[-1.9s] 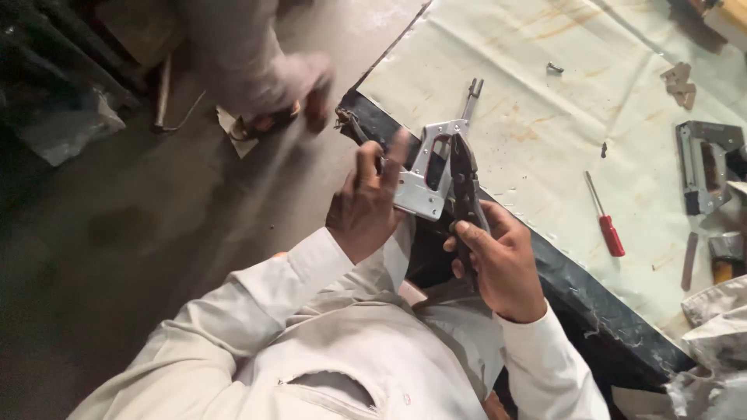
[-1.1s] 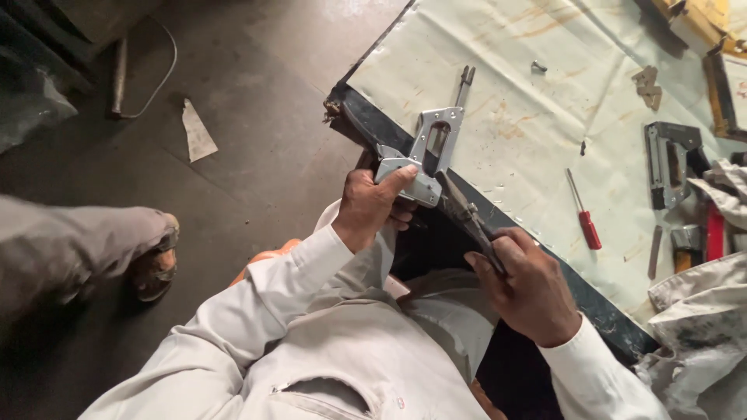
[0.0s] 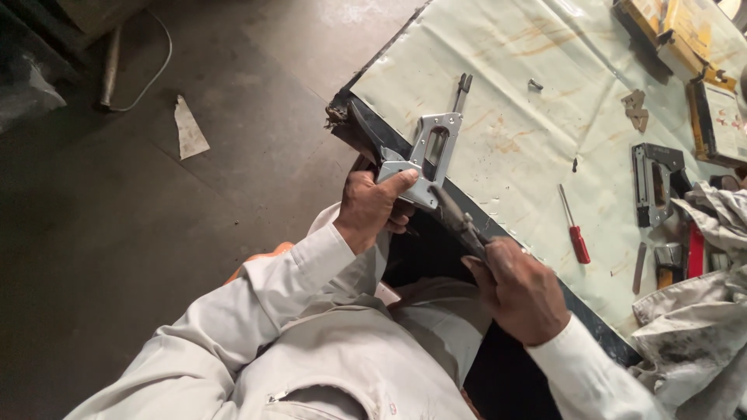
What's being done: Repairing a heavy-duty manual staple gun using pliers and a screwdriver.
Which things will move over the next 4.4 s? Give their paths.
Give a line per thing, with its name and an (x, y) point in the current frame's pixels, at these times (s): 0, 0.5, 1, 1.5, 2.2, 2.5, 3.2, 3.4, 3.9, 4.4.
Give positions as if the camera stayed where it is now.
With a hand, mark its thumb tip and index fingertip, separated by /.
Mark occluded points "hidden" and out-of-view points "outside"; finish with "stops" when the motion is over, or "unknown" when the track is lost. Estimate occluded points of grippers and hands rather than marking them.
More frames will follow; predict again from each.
silver staple gun with black lever: (425, 163) (425, 162) (454, 157) (574, 124) (488, 148) (481, 159) (450, 181) (451, 182) (443, 186) (448, 181)
dark metal pliers: (465, 226) (472, 212) (523, 162) (512, 173) stops
left hand: (412, 173)/(413, 190) (414, 172)/(413, 192) (441, 157)/(443, 182) (492, 100)/(474, 100) (464, 142)/(472, 131) (453, 154)/(459, 162) (448, 156)/(458, 147) (445, 153)/(468, 139) (438, 159)/(478, 135) (451, 159)/(449, 147)
right hand: (466, 260)/(491, 263) (471, 248)/(489, 253) (495, 216)/(530, 171) (596, 160)/(575, 153) (509, 183)/(496, 171) (507, 182)/(503, 163) (491, 187)/(483, 170) (491, 189)/(485, 168) (479, 195)/(477, 173) (542, 113)/(548, 98)

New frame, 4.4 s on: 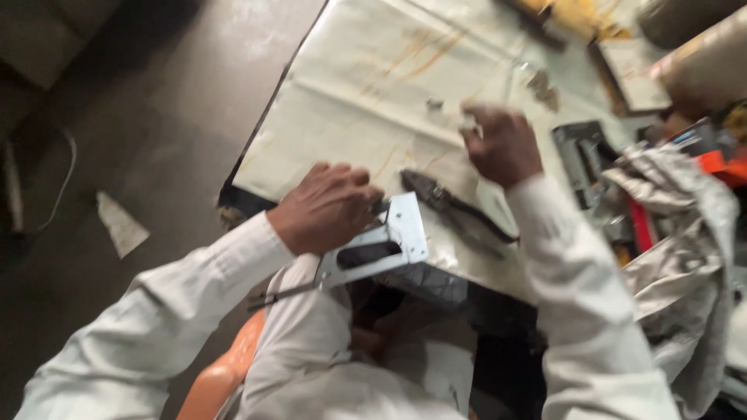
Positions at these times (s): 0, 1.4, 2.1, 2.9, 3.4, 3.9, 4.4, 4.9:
silver staple gun with black lever: (381, 243) (386, 251) (389, 249) (409, 241) (398, 194) (418, 220) stops
dark metal pliers: (446, 202) (446, 202) (440, 197) (471, 167) stops
small metal pin: (434, 104) (419, 216) hidden hidden hidden hidden hidden hidden
left hand: (376, 220)/(372, 204) (385, 224)/(385, 207) (390, 225)/(399, 203) (395, 255)/(380, 241) (383, 240)/(378, 202) (385, 259)/(377, 177) (384, 264)/(397, 188) (391, 275)/(393, 191)
right hand: (462, 131)/(464, 112) (428, 218)/(427, 211) (442, 213)/(448, 205) (425, 246)/(425, 228) (420, 198)/(415, 190) (414, 269)/(418, 240) (416, 268)/(417, 242) (414, 276)/(411, 245)

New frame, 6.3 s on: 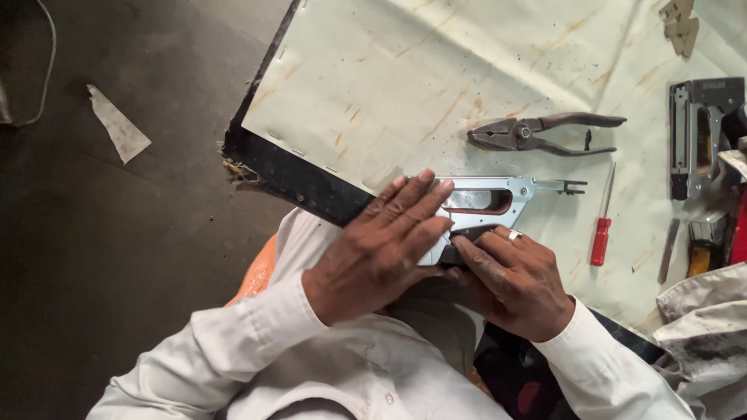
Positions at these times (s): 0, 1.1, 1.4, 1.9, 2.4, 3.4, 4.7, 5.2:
silver staple gun with black lever: (467, 210) (499, 153) (537, 154) (579, 132) (577, 136) (577, 143) (645, 156) (668, 157)
left hand: (443, 273)/(443, 221) (410, 125)/(463, 138) (468, 112)/(512, 133) (543, 29)/(556, 104) (558, 40)/(556, 108) (549, 44)/(551, 118) (655, 52)/(603, 145) (721, 46)/(635, 143)
right hand: (455, 277)/(456, 237) (448, 225)/(476, 190) (499, 245)/(538, 211) (585, 144)/(559, 138) (589, 148)/(571, 177) (590, 160)/(571, 180) (649, 165)/(605, 197) (683, 171)/(621, 186)

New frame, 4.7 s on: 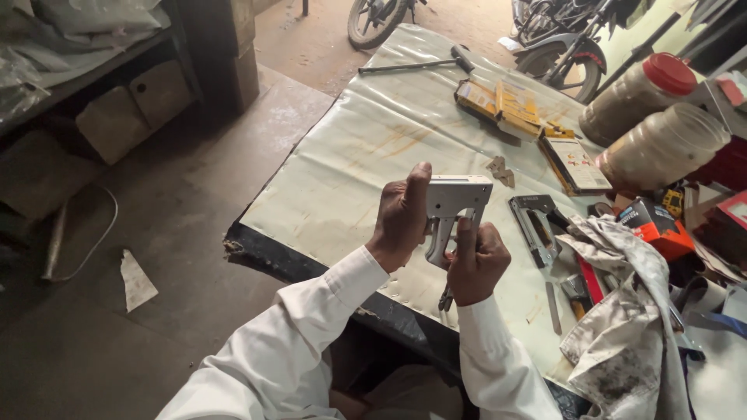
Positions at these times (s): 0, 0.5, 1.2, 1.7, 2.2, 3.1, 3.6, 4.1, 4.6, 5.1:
silver staple gun with black lever: (455, 212) (471, 215) (468, 217) (476, 225) (475, 229) (472, 225) (470, 229) stops
left hand: (422, 164)/(431, 207) (447, 162)/(448, 207) (442, 162)/(444, 208) (448, 167)/(453, 214) (448, 169)/(451, 219) (445, 165)/(451, 201) (446, 168)/(447, 206) (447, 168)/(449, 207) (451, 173)/(454, 211) (445, 176)/(448, 213)
right hand: (465, 220)/(462, 248) (486, 223)/(472, 245) (484, 225)/(472, 252) (514, 245)/(505, 247) (480, 243)/(466, 249) (544, 240)/(541, 234) (519, 252)/(518, 242) (521, 247)/(514, 238) (470, 248)/(477, 231) (466, 250)/(472, 236)

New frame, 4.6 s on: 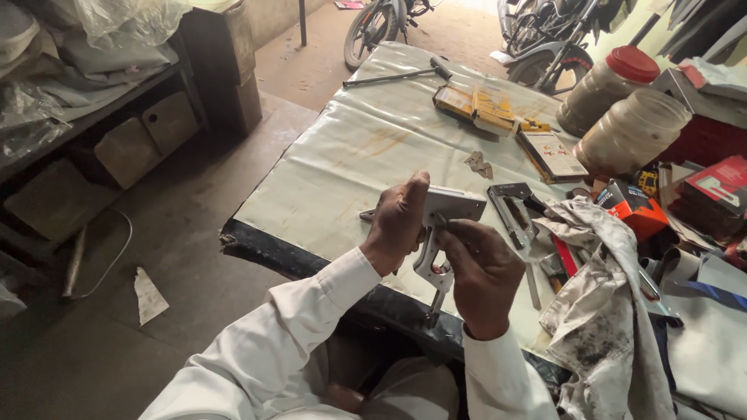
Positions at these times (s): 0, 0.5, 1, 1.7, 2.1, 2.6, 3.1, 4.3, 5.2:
silver staple gun with black lever: (444, 224) (441, 226) (443, 228) (435, 223) (433, 226) (441, 225) (435, 225) (434, 200) (431, 200)
left hand: (421, 171)/(430, 207) (416, 173)/(424, 209) (421, 176)/(429, 212) (408, 174)/(421, 210) (403, 171)/(414, 209) (407, 172)/(416, 213) (406, 173)/(413, 212) (396, 146)/(406, 204) (399, 155)/(396, 204)
right hand: (443, 238)/(449, 222) (441, 241)/(446, 228) (437, 238)/(441, 225) (418, 223)/(417, 218) (436, 227)/(438, 215) (447, 234)/(442, 239) (441, 232)/(440, 241) (442, 210)/(441, 215) (436, 211)/(432, 216)

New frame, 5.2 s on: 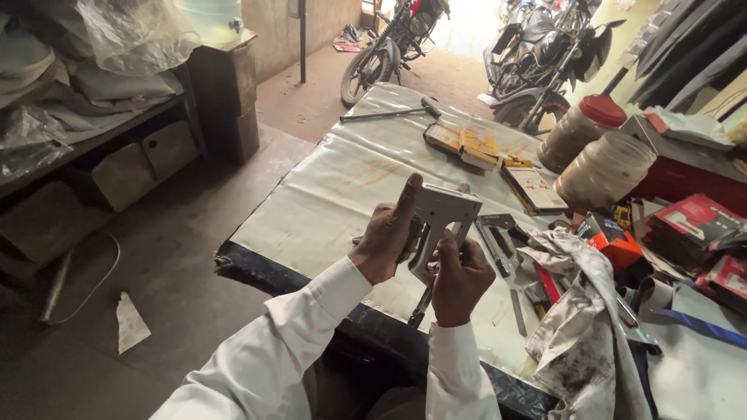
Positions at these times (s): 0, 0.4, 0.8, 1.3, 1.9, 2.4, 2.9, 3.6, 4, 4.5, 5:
silver staple gun with black lever: (441, 224) (443, 229) (443, 229) (443, 230) (445, 231) (445, 233) (442, 237) (445, 242) (443, 243) (434, 243) (436, 245)
left hand: (413, 181)/(409, 227) (417, 183)/(409, 230) (420, 184)/(415, 230) (422, 183)/(416, 226) (423, 186)/(412, 233) (427, 188)/(411, 235) (423, 191)/(407, 238) (430, 196)/(407, 240) (430, 198)/(412, 241) (420, 195)/(422, 237) (420, 199)/(411, 245)
right hand: (446, 234)/(441, 239) (448, 235)/(444, 238) (448, 236)/(442, 238) (449, 235)/(444, 232) (450, 238)/(447, 235) (450, 240)/(446, 236) (449, 243)/(453, 233) (451, 246)/(451, 234) (448, 243)/(448, 233) (440, 229)/(435, 223) (445, 236)/(450, 205)

